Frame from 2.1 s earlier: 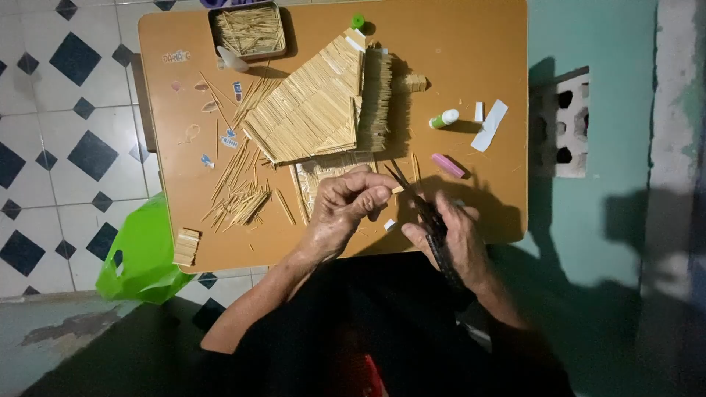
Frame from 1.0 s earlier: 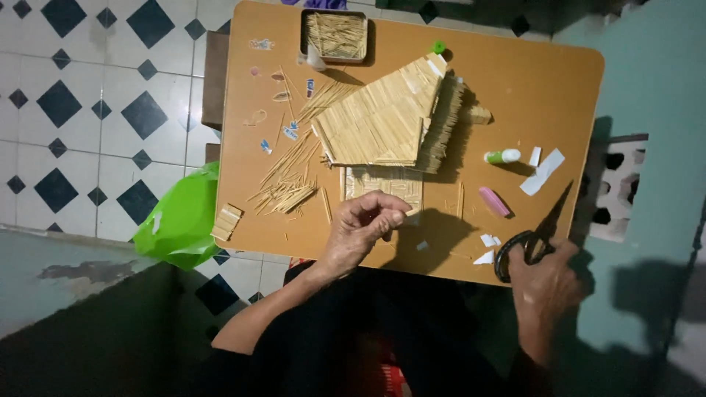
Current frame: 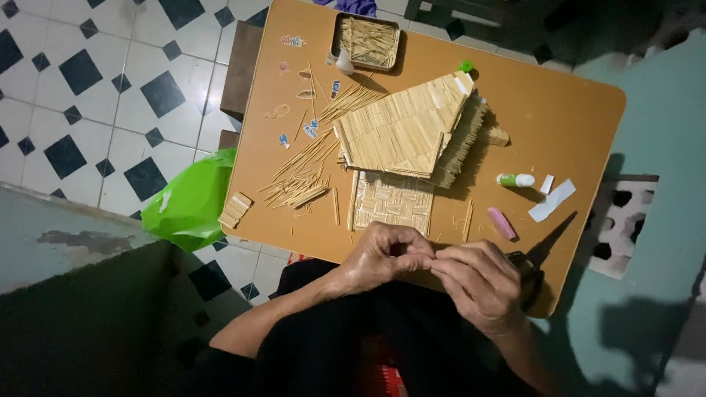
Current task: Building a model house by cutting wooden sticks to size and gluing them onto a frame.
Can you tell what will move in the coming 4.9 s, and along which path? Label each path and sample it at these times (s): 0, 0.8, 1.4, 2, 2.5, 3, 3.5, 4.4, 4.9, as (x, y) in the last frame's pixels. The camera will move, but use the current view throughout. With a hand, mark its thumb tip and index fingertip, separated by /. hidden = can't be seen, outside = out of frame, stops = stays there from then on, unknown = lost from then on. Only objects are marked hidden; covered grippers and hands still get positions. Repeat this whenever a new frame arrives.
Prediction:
short wooden stick piece: (430, 260) (421, 254) (412, 211) (376, 179) stops
left hand: (428, 265)/(429, 263) (419, 254)/(417, 254) (375, 222)/(370, 200) (370, 210)/(371, 184) (374, 210)/(374, 186) (376, 210)/(377, 185) (376, 211)/(378, 185) (378, 215)/(384, 193) (378, 214)/(383, 195)
right hand: (436, 265)/(436, 262) (427, 250)/(427, 253) (418, 205)/(418, 209) (388, 180)/(390, 181) (385, 180)/(385, 178) (388, 178)/(388, 176) (393, 181)/(389, 173) (481, 191)/(480, 188) (407, 186)/(407, 185)

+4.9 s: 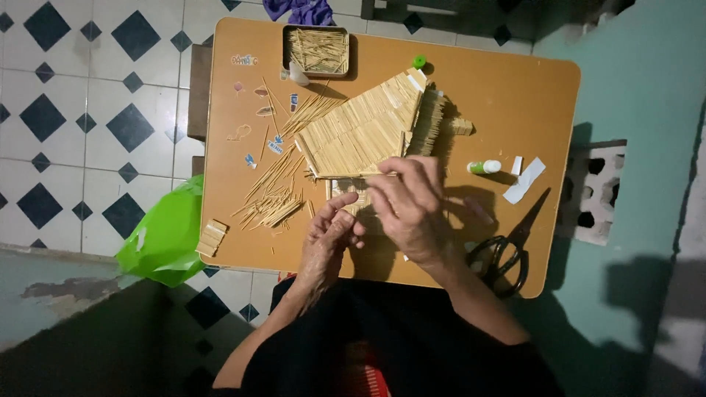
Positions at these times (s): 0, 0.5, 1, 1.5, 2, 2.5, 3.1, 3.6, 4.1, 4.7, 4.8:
left hand: (349, 214)/(353, 196) (344, 213)/(345, 189) (346, 211)/(346, 187) (345, 214)/(347, 190) (343, 210)/(343, 186) (343, 212)/(344, 188) (343, 211)/(344, 188) (342, 209)/(344, 186) stops
right hand: (371, 183)/(370, 182) (338, 175)/(342, 175) (344, 173)/(346, 174) (349, 174)/(351, 177) (348, 173)/(350, 178) (349, 172)/(351, 175) (348, 174)/(349, 176) stops

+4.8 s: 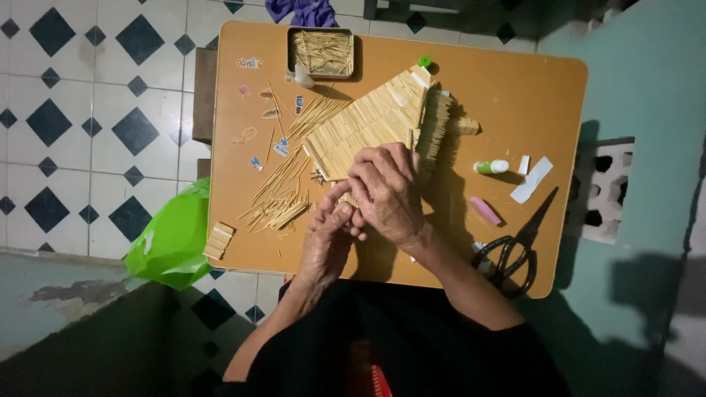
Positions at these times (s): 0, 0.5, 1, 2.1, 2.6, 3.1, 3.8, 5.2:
left hand: (346, 205)/(349, 182) (346, 206)/(349, 184) (348, 211)/(351, 189) (351, 215)/(358, 195) (351, 216)/(359, 199) stops
right hand: (350, 174)/(352, 177) (349, 178)/(349, 174) (407, 189)/(405, 179) (436, 132)/(410, 124) (434, 137)/(410, 122) (435, 142)/(416, 125) (436, 139)/(415, 127) (546, 182)/(570, 154)

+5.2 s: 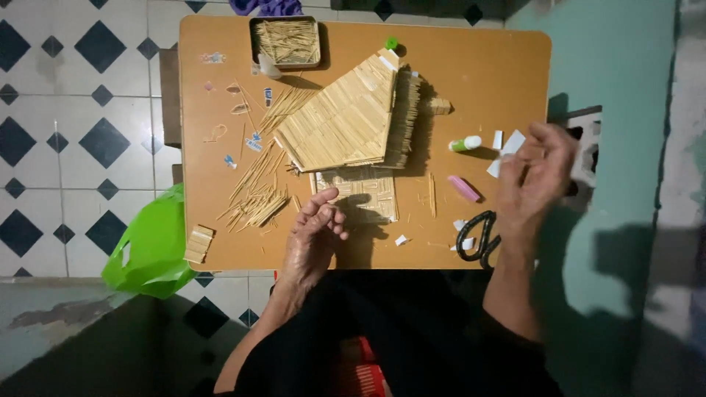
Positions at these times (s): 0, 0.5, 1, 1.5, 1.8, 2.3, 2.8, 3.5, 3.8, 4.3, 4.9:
green and white glue stick: (466, 144) (466, 144) (460, 144) (462, 144) (463, 145) (464, 145) (462, 144) (370, 219) (352, 225) (348, 215) (343, 215)
short wooden stick piece: (322, 168) (322, 168) (322, 168) (322, 169) (322, 170) (312, 208) (319, 212) (333, 209) (335, 205) (333, 210) (337, 217)
left hand: (328, 208)/(336, 194) (324, 206)/(329, 189) (321, 190)/(316, 176) (317, 160)/(322, 166) (315, 160)/(323, 170) (306, 206)/(312, 208) (314, 225)/(319, 217) (324, 224)/(330, 209) (323, 222)/(329, 209) (321, 221)/(327, 208) (328, 227)/(331, 204)
right hand: (515, 157)/(534, 127) (449, 158)/(473, 130) (450, 154)/(464, 136) (451, 154)/(466, 136) (451, 154)/(465, 136) (450, 158)/(464, 137) (451, 150)/(461, 137) (375, 231)/(387, 204) (366, 237)/(368, 214) (362, 225)/(369, 206) (357, 221)/(363, 205)

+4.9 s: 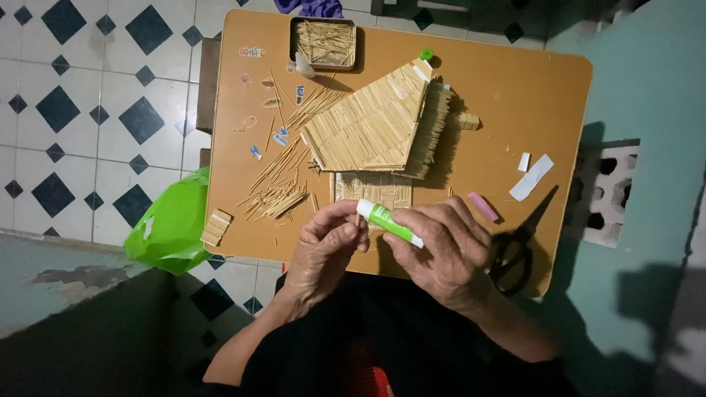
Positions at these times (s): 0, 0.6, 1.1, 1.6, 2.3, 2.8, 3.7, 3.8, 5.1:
green and white glue stick: (390, 224) (390, 224) (386, 226) (379, 232) (375, 226) (389, 218) (406, 207) (408, 208) (400, 216)
short wooden stick piece: (359, 218) (358, 219) (356, 212) (357, 204) (358, 200) (357, 222) (359, 211) (358, 210) (360, 216)
right hand: (387, 227)/(395, 212) (385, 226)/(391, 210) (382, 231)/(386, 216) (376, 238)/(377, 220) (369, 232)/(372, 216) (386, 227)/(396, 208) (408, 213)/(410, 202) (412, 213)/(415, 203) (400, 223)/(407, 210)

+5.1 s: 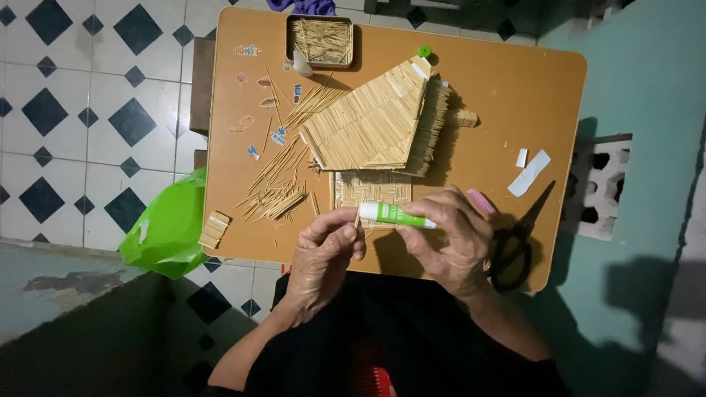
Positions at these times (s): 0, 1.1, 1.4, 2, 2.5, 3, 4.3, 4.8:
green and white glue stick: (397, 215) (378, 225) (377, 228) (375, 214) (379, 213) (377, 219) (373, 222) (369, 226)
right hand: (398, 223)/(405, 209) (384, 231)/(379, 225) (381, 236)/(375, 226) (380, 219)/(374, 211) (384, 219)/(380, 212) (387, 227)/(379, 215) (386, 223)/(374, 219) (366, 230)/(361, 235)

